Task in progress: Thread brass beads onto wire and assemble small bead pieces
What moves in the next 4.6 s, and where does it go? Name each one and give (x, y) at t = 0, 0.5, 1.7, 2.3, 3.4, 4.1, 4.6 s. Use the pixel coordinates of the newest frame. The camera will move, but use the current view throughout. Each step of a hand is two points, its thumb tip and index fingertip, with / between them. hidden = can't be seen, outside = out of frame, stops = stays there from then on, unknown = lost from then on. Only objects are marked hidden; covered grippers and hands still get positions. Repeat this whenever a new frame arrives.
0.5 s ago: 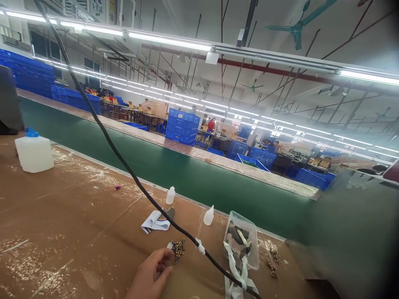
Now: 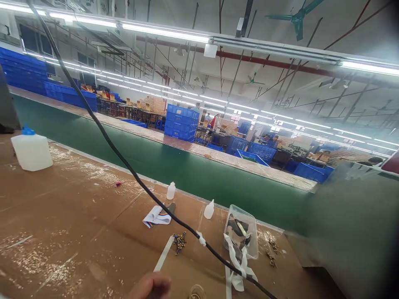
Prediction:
left hand: (167, 276)/(168, 271) outside outside outside outside outside outside

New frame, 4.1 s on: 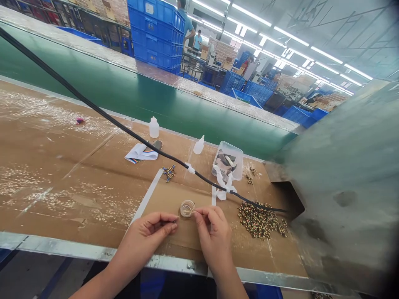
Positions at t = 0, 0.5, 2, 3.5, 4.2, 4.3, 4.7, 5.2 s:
small blue cap piece: (176, 222) (176, 223) (176, 225) (179, 228) (186, 236) (187, 238) (188, 241) (188, 242)
wooden toothpick: (190, 211) (188, 224) (187, 226) (191, 211) stops
brass bead: hidden hidden hidden hidden (199, 236) (195, 239) (193, 239) (192, 241)
left hand: (177, 225)/(177, 220) (178, 225)/(177, 221) (176, 227)/(178, 224) (177, 232)/(174, 224) (184, 240)/(188, 237) (184, 240)/(188, 240) (187, 242)/(192, 243) (184, 241)/(189, 243)
right hand: (199, 214)/(194, 216) (201, 224)/(197, 230) (198, 228)/(194, 233) (247, 225)/(240, 220) (199, 240)/(199, 237) (195, 242)/(196, 242) (195, 241)/(193, 242) (193, 242)/(193, 248)

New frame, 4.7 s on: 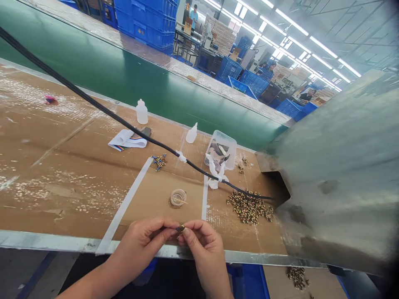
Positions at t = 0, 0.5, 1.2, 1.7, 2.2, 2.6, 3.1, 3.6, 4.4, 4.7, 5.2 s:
small blue cap piece: (178, 229) (177, 230) (177, 239) stops
brass bead: (182, 228) (181, 229) (181, 237) stops
left hand: (176, 230)/(182, 231) (173, 230)/(179, 231) (170, 237)/(178, 243) (173, 236)/(175, 245) stops
right hand: (184, 230)/(182, 230) (183, 230)/(182, 235) (182, 239)/(181, 245) (182, 239)/(180, 246) (182, 239)/(180, 247) (182, 239)/(180, 246) stops

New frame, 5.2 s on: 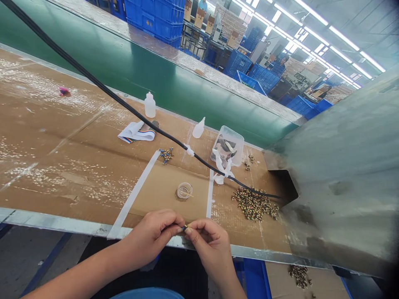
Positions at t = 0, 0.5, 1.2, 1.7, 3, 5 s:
left hand: (179, 226)/(181, 234) (179, 226)/(181, 233) (181, 225)/(183, 228) (181, 226)/(183, 229) (181, 221)/(185, 229) (154, 180)/(157, 173)
right hand: (188, 229)/(185, 234) (188, 229)/(186, 234) (188, 228)/(186, 232) (190, 233)/(188, 232) (191, 227)/(188, 226) unknown

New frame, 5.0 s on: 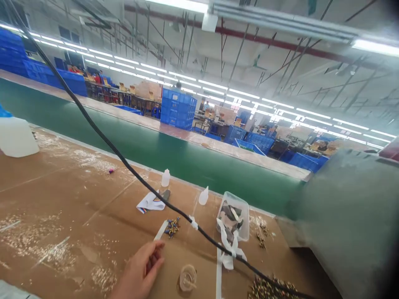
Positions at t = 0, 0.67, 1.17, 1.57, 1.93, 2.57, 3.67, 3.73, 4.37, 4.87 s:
wooden toothpick: (191, 282) (191, 282) (191, 282) (191, 282) (191, 282) (194, 275) (189, 288) (189, 288) (181, 298) (190, 292)
small blue cap piece: hidden hidden hidden outside outside (179, 283) (178, 290) (177, 290) (176, 289) (178, 295)

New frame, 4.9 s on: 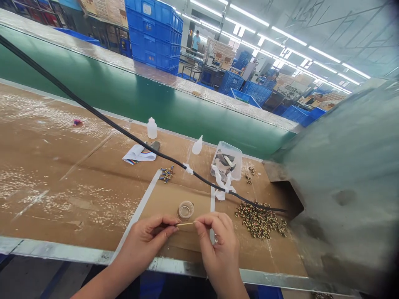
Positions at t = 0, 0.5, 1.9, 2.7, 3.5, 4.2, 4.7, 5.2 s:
wooden toothpick: (186, 223) (187, 224) (191, 222) (189, 211) stops
small blue cap piece: (176, 226) (176, 225) (178, 226) (178, 226) (179, 233) (182, 234) stops
left hand: (176, 227)/(179, 225) (176, 227)/(179, 226) (177, 228)/(180, 228) (177, 232)/(179, 226) (176, 236)/(179, 236) (177, 236)/(183, 238) stops
right hand: (200, 223)/(198, 228) (201, 223)/(198, 229) (206, 219)/(204, 225) (242, 215)/(238, 213) (239, 213)/(235, 215) (194, 234)/(191, 231) (189, 237)/(187, 239) (189, 239)/(186, 242)

